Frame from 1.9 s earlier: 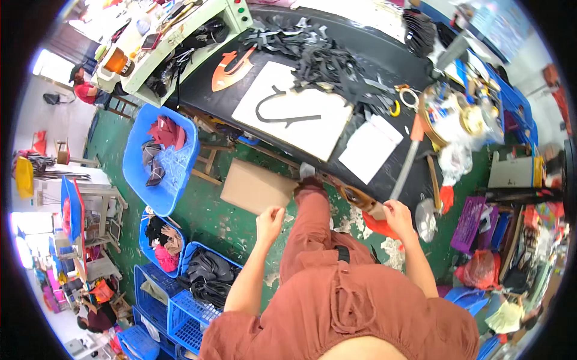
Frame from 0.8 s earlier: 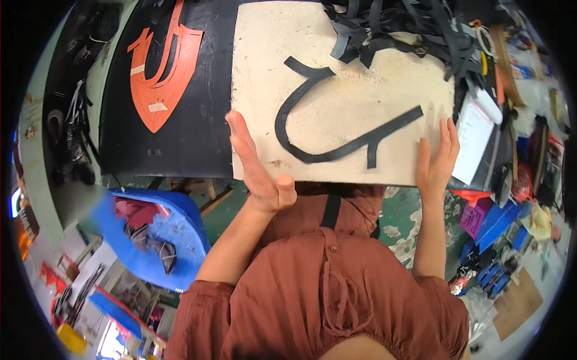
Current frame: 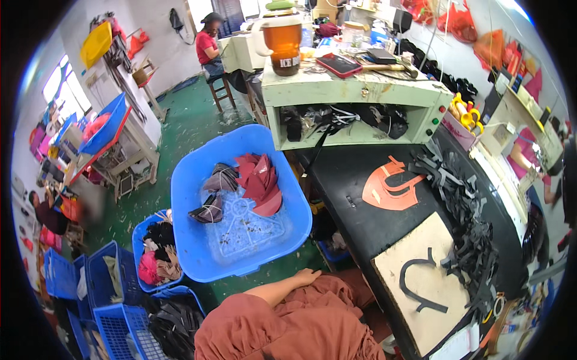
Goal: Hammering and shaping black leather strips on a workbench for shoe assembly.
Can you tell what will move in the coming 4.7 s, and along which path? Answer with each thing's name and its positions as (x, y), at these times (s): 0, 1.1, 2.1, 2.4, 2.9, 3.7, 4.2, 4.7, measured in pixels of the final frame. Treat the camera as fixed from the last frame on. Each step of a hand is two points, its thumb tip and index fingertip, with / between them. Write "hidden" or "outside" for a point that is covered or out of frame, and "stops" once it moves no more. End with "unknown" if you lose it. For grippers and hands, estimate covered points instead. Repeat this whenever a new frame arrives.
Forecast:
hammer with wooden handle: outside outside outside outside hidden (439, 350) (445, 348) (447, 333)
left hand: (322, 271)/(315, 271) (311, 281)/(310, 284) (381, 297)/(391, 295) (397, 305)/(408, 305) (392, 296)/(403, 296) (428, 315)/(438, 306) (433, 309)/(440, 306) (436, 309)/(439, 306)
right hand: (375, 327)/(381, 324) (364, 351)/(370, 350) outside outside unknown

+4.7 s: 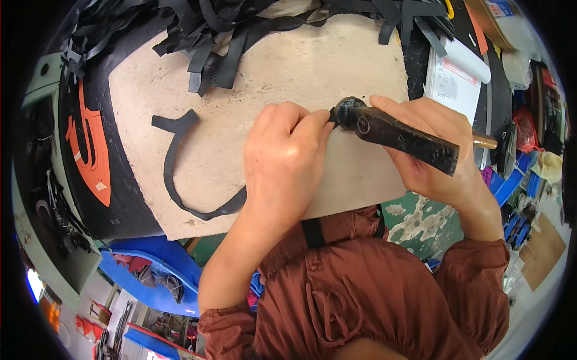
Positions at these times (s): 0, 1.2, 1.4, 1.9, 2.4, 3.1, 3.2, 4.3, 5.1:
hammer with wooden handle: (406, 138) (482, 149) (442, 150) (418, 196) (392, 211) (366, 221) (369, 220) (418, 178) (405, 183)
left hand: (321, 125)/(320, 116) (400, 237)/(408, 220) (317, 231)/(328, 221) (403, 204)/(403, 192) (358, 256)/(359, 238) (349, 275)/(342, 258) (349, 274)/(342, 258) (249, 222)/(211, 191) (242, 224)/(206, 199)
right hand: (387, 137)/(376, 98) (470, 156)/(471, 150) (442, 141)/(429, 147) (429, 172)/(400, 159) (396, 220)/(366, 195) (373, 224)/(349, 200) (373, 224)/(349, 201) (369, 185)/(381, 178) (352, 167)/(369, 153)

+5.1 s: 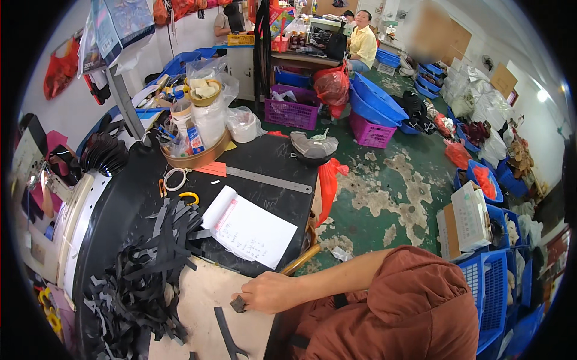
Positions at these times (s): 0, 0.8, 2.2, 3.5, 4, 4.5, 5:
curved black leather strip: (228, 340) (228, 340) outside outside outside (227, 313) (233, 322)
hammer with wooden handle: (266, 286) (256, 290) (214, 259) (212, 282) (210, 281) (209, 285) (213, 292)
left hand: outside outside (215, 301)/(213, 298) (223, 316)/(211, 306) (226, 324)/(213, 313) (230, 332)/(217, 320) (237, 341)/(221, 330)
right hand: (247, 311)/(245, 299) (256, 297)/(237, 293) (218, 266)/(203, 264) (213, 284)/(192, 288) (213, 287)/(194, 291) (218, 293)/(199, 298) (222, 302)/(202, 305)

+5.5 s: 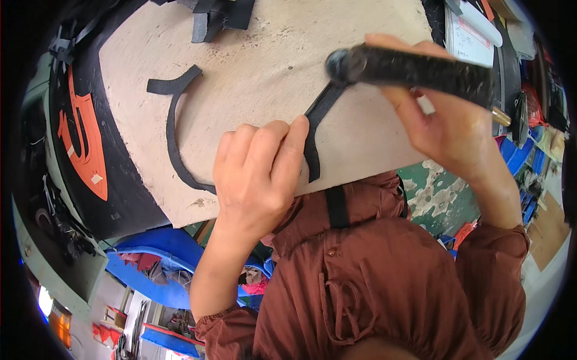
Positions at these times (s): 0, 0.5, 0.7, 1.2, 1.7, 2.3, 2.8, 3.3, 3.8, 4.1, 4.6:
curved black leather strip: (313, 120) (342, 82) (339, 82) (325, 103) (316, 121) (325, 98) (324, 118) (337, 69) (318, 130) (328, 114) (339, 71)
hammer with wooden handle: (413, 72) (418, 61) (421, 62) (415, 79) (405, 95) (419, 68) (402, 101) (392, 137) (396, 121) (424, 110) (407, 129)
left hand: (289, 149)/(300, 116) (319, 115)/(326, 84) (318, 119)/(324, 88) (307, 145)/(313, 114) (295, 162)/(300, 134) (314, 143)/(317, 111) (308, 133)/(308, 119) (305, 148)/(311, 129) (303, 145)/(304, 128) (316, 136)/(323, 126) (322, 142)/(324, 123)
right hand: (384, 93)/(359, 53) (397, 64)/(378, 32) (394, 73)/(372, 39) (387, 93)/(361, 57) (383, 106)/(347, 67) (388, 76)/(362, 44) (377, 99)/(345, 61) (376, 115)/(342, 78) (372, 116)/(340, 82) (388, 103)/(364, 66) (385, 115)/(357, 79)

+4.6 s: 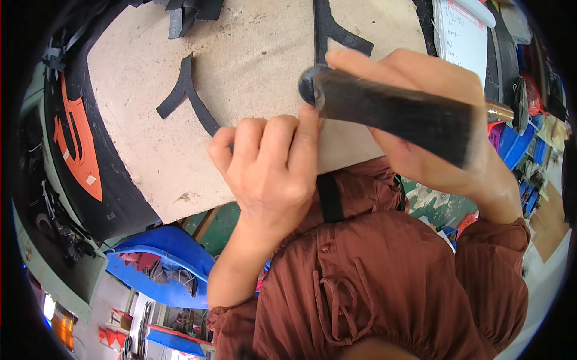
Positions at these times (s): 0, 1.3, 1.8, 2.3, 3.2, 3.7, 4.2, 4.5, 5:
curved black leather strip: (321, 54) (314, 120) (320, 121) (357, 102) (351, 62) (359, 68) (369, 56) (364, 53) (373, 65)
hammer with wooden handle: (395, 108) (391, 134) (397, 116) (427, 103) (417, 127) (429, 118) (432, 122) (433, 121) (427, 121)
left hand: (307, 129)/(307, 108) (301, 138)/(304, 127) (302, 147)/(309, 127) (342, 129)/(350, 111) (326, 141)/(335, 126) (329, 148)/(343, 127) (346, 124)/(356, 107) (341, 127)/(356, 113) (340, 129)/(345, 114)
right hand: (371, 95)/(334, 56) (376, 122)/(337, 79) (385, 110)/(353, 72) (409, 100)/(393, 57) (406, 123)/(384, 86) (412, 113)/(395, 78) (416, 108)/(407, 69) (416, 116)/(404, 76) (412, 118)/(399, 83)

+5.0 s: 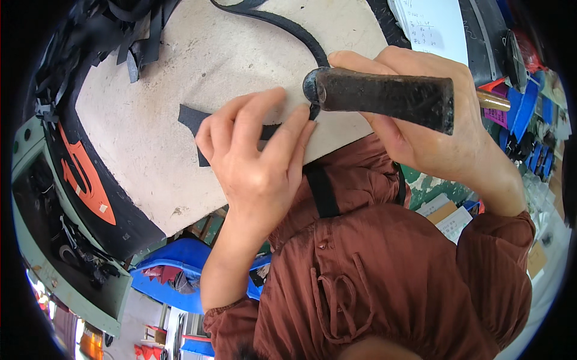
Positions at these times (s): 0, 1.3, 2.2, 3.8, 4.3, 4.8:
curved black leather strip: (317, 52) (334, 48) (339, 47) (319, 53) (327, 50) (308, 68)
hammer with wooden handle: (383, 95) (435, 70) (425, 104) (426, 81) (428, 46) (428, 46)
left hand: (301, 125)/(298, 110) (328, 102)/(326, 89) (321, 103)/(329, 89) (299, 99)/(304, 89) (305, 107)/(309, 99) (293, 112)/(297, 105)
right hand: (370, 96)/(334, 63) (407, 74)/(390, 33) (412, 102)/(380, 58) (410, 87)/(376, 44) (353, 107)/(354, 98) (323, 108)/(323, 109)

